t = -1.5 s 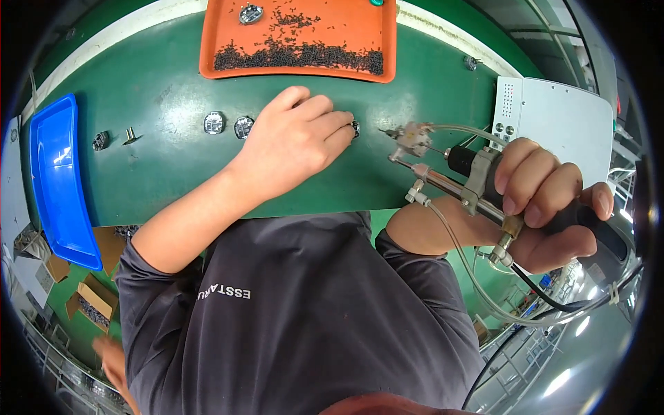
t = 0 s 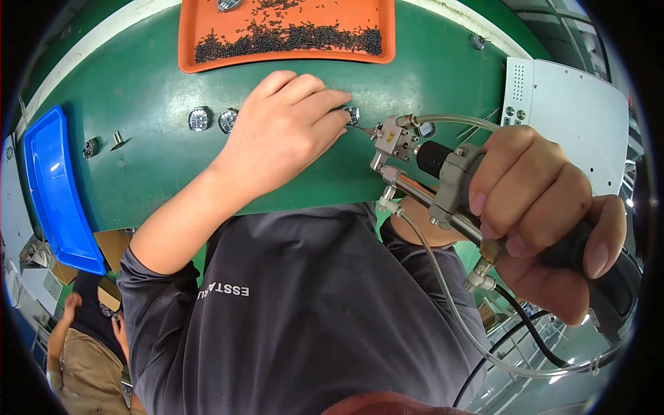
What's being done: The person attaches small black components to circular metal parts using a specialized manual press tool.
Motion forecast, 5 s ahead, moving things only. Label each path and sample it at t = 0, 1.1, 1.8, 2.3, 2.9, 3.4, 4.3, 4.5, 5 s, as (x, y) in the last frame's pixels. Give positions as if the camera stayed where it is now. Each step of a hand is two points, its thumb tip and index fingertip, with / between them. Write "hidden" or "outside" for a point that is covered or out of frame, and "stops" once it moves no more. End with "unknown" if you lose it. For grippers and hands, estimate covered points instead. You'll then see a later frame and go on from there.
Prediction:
pneumatic screwdriver press tool with hoses: (462, 187) (486, 205) (478, 198) (478, 190) (458, 172) (454, 171) (463, 216) (461, 177) (446, 163)
small round metal part: (351, 115) (349, 111) (108, 155) (48, 187) stops
small round metal part: hidden hidden (268, 95) (307, 106) (339, 116) stops
left hand: (334, 131)/(337, 116) (321, 115)/(312, 114) (57, 159)/(51, 159) (296, 122)/(300, 105) (320, 130)/(325, 118) (322, 132)/(324, 118) (331, 143)/(335, 127) (322, 138)/(324, 119) (313, 131)/(323, 114)
right hand: (539, 367)/(578, 310) (575, 264)/(576, 223) (563, 311)/(607, 257) (566, 314)/(612, 265) (555, 311)/(596, 247) (557, 315)/(596, 249) (541, 351)/(581, 310) (555, 325)/(595, 269) (555, 311)/(592, 245)

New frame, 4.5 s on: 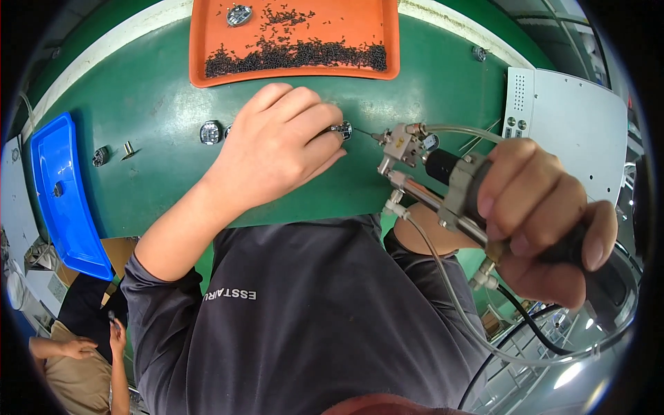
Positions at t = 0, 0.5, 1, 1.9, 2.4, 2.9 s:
pneumatic screwdriver press tool with hoses: (463, 190) (448, 176) (450, 170) (464, 212) (507, 196) (510, 184)
left hand: (330, 152)/(332, 134) (321, 145)/(331, 129) (320, 147)/(331, 130) (340, 168)/(344, 140) (295, 62)/(296, 48) (328, 152)/(331, 139)
right hand: (557, 330)/(594, 272) (556, 316)/(589, 249) (589, 222)/(603, 170) (569, 348)/(600, 294) (583, 305)/(606, 255) (603, 289)/(622, 239)

